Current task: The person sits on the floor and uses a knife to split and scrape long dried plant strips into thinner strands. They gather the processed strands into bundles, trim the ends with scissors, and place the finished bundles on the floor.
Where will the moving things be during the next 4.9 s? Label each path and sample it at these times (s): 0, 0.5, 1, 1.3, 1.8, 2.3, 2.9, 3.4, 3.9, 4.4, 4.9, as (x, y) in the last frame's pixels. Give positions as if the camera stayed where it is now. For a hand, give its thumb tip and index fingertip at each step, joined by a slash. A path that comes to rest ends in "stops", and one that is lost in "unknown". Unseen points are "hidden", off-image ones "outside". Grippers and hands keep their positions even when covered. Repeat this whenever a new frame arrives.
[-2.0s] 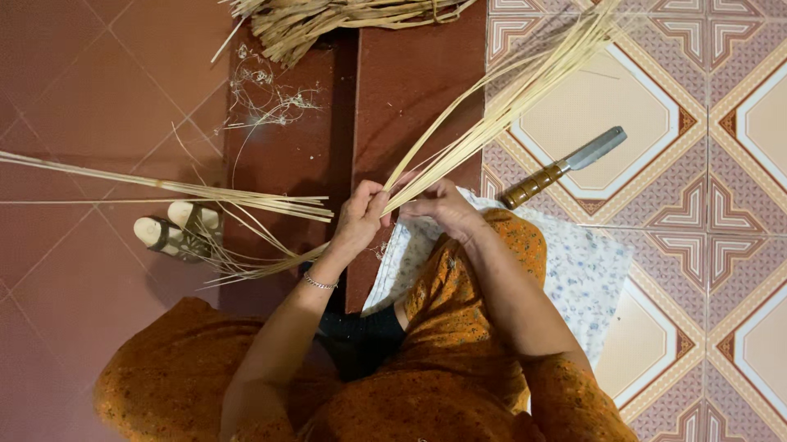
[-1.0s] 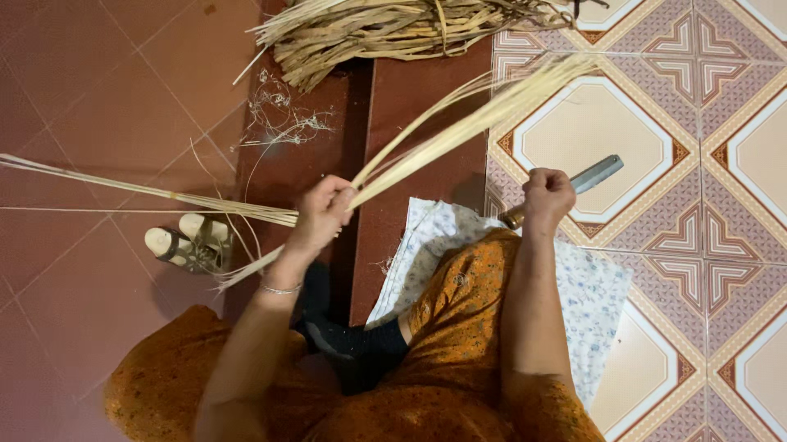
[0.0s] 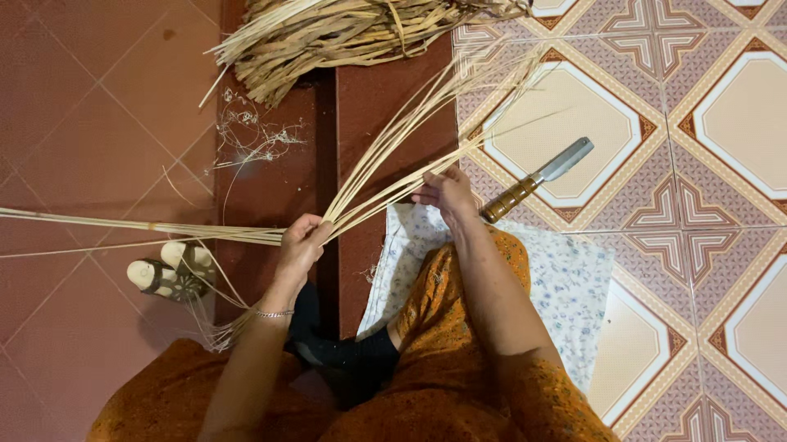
slim bundle of pale thin strands: (369, 199) (368, 197) (388, 217) (391, 208) (395, 207) (418, 191) (432, 177) (431, 177) (434, 179) (431, 201) (396, 210)
thick bundle of pale thin strands: (289, 15) (289, 15) (289, 15) (289, 15) (289, 15) (289, 15) outside outside outside (383, 12) (389, 146)
left hand: (329, 221)/(329, 226) (332, 226)/(332, 230) (352, 246)/(352, 242) (348, 242)/(346, 237) (359, 230)/(357, 230) (347, 46)/(342, 28) (337, 28)/(330, 8) (354, 5)/outside (377, 48)/(380, 36) (377, 93)/(382, 74) (393, 133)/(408, 124)
right hand: (430, 170)/(430, 165) (431, 174)/(426, 166) (436, 146)/(431, 149) (440, 150)/(434, 155) (451, 147)/(444, 150) (453, 130)/(444, 138) (442, 128)/(435, 134) (452, 128)/(437, 135) (470, 133)/(458, 135) (470, 156)/(495, 159) (406, 161)/(401, 144)

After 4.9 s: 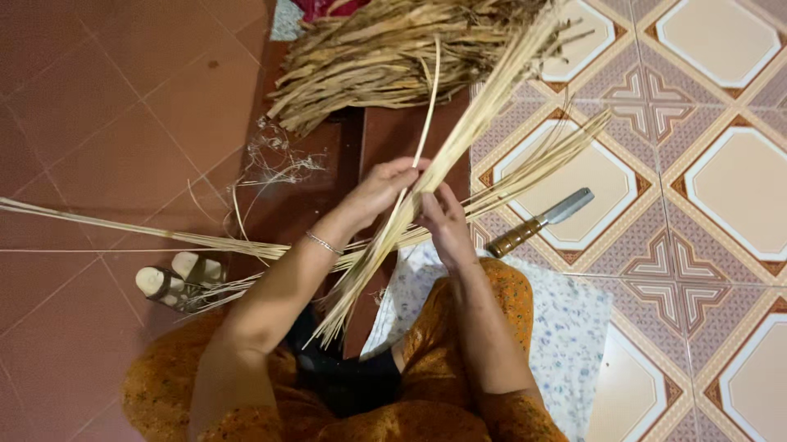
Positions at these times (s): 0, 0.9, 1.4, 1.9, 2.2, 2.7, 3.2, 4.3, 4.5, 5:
slim bundle of pale thin strands: (416, 233) (416, 233) (442, 220) (438, 212) (436, 201) (440, 201) (425, 214) (430, 200) stops
thick bundle of pale thin strands: (428, 184) (666, 236) (770, 338) (696, 315) stops
left hand: (417, 169)/(430, 162) (351, 197)/(362, 192) (448, 206)/(464, 199) (458, 205)/(473, 194) (455, 199)/(471, 187) (442, 215)/(444, 209) (402, 243)/(397, 232) (422, 213)/(417, 210) (415, 214)/(415, 219) (417, 212)/(420, 224)
right hand: (426, 195)/(421, 178) (744, 273)/(751, 264) outside/(786, 360) (586, 246)/(579, 245) (513, 180)/(505, 180) (532, 164)/(527, 166) (529, 166)/(531, 167) (521, 161)/(525, 164) (508, 162)/(513, 163) (507, 141)/(486, 146)

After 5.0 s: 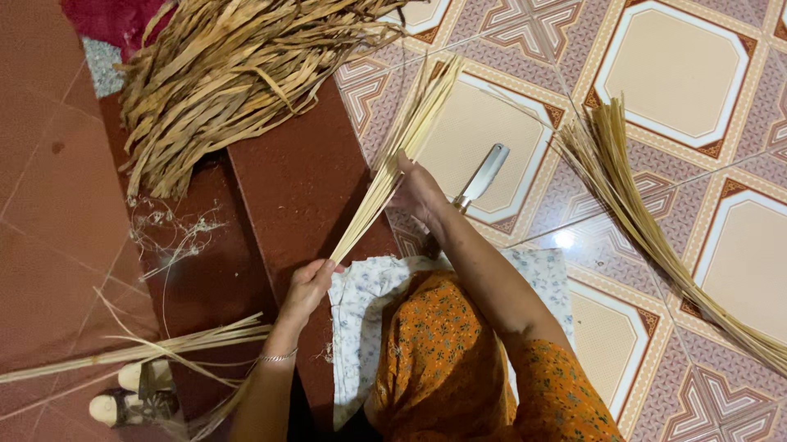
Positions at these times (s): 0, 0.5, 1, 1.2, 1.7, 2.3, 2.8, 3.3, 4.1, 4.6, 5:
slim bundle of pale thin strands: (349, 241) (351, 229) (354, 240) (349, 245) (358, 228) (355, 222) (357, 235) (353, 233) (344, 238) stops
left hand: (333, 260)/(343, 268) (369, 217)/(365, 217) (296, 260)/(315, 265) (298, 302)/(308, 296) (312, 300)/(307, 282) (330, 297)/(328, 297) (317, 300)/(323, 295) (302, 287)/(311, 295) (299, 287)/(307, 292) (295, 283)/(297, 306) (292, 282)/(300, 301)
right hand: (399, 151)/(383, 159) (373, 196)/(369, 199) (398, 168)/(396, 176) (404, 162)/(401, 167) (396, 159)/(393, 165) (389, 156)/(389, 163) (400, 153)/(401, 159) (404, 155)/(403, 163) (396, 192)/(398, 194) stops

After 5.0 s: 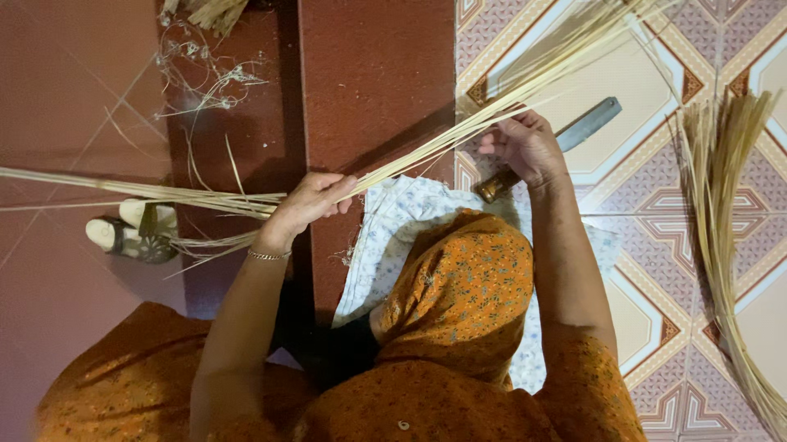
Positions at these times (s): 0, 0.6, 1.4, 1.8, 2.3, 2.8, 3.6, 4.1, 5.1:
slim bundle of pale thin strands: (418, 155) (419, 158) (418, 151) (431, 142) (431, 141) (394, 168) stops
left hand: (352, 179)/(352, 203) (354, 178)/(358, 181) (345, 190)/(346, 193) (349, 192)/(349, 195) (350, 191)/(350, 194) (348, 189)/(346, 189) (359, 179)/(355, 179) (358, 180)/(356, 175) (365, 181)/(363, 173)
right hand: (500, 116)/(494, 113) (500, 114)/(493, 115) (531, 103)/(518, 109) (523, 102)/(518, 110) (518, 105)/(513, 113) (446, 167)/(440, 136) (417, 161)/(412, 154) (393, 172)/(405, 160) (406, 168)/(417, 159)

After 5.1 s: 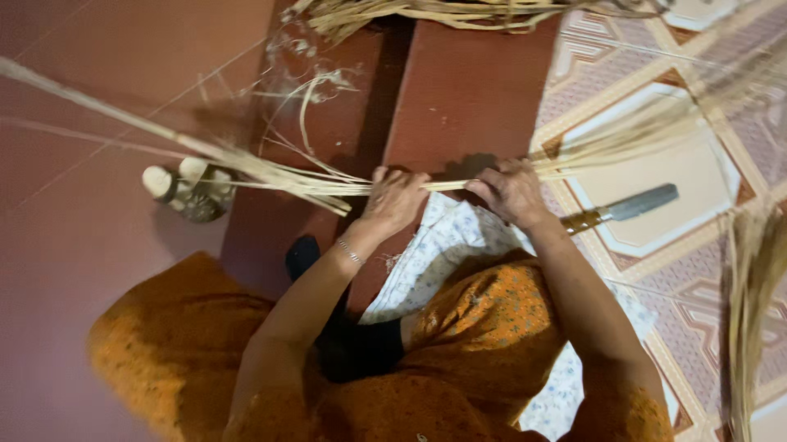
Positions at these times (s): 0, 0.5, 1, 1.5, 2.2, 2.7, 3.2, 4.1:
slim bundle of pale thin strands: (449, 185) (465, 182) (463, 184) (467, 173) outside stops
left hand: (426, 190)/(425, 182) (441, 185)/(442, 185) (440, 183)/(438, 181) (433, 182)/(431, 173) (312, 273)/(314, 257) (298, 232)/(302, 223) (434, 58)/(453, 3) (429, 5)/outside
right hand: (469, 187)/(481, 181) (486, 184)/(498, 179) (480, 183)/(499, 172) (599, 218)/(603, 214) (550, 341)/(565, 331) (522, 295)/(540, 288) (466, 239)/(483, 218) (496, 215)/(503, 211)

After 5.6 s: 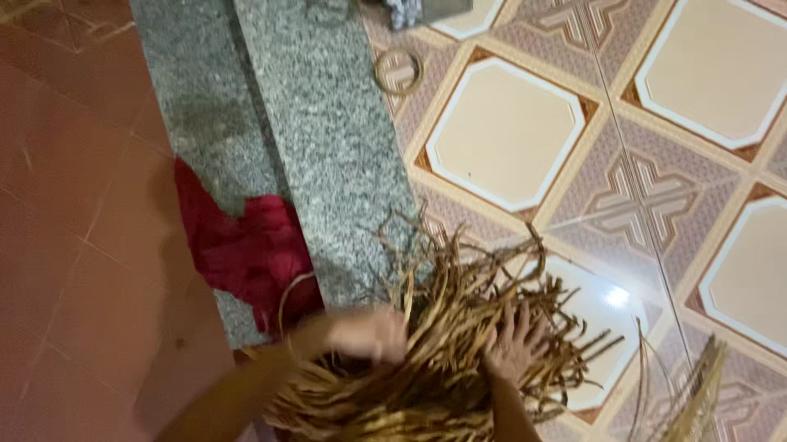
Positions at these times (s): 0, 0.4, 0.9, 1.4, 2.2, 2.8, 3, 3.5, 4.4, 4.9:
black-handled scissors: hidden (328, 2) (323, 22) (256, 45) (319, 104) (293, 314) outside outside outside outside
small tan ring: (397, 71) (397, 71) (397, 71) (397, 71) (355, 95) (367, 231) (367, 231) (367, 231) hidden hidden
left hand: (401, 285)/(397, 271) outside (306, 19)/outside (238, 20)/outside (292, 99)/(300, 102) (276, 330)/(274, 327) outside outside outside outside
right hand: (494, 325)/(511, 301) (478, 338)/(494, 317) (476, 340)/(492, 319) (482, 341)/(496, 317) (482, 332)/(496, 307) (514, 300)/(530, 275) (544, 293)/(554, 272) outside outside outside

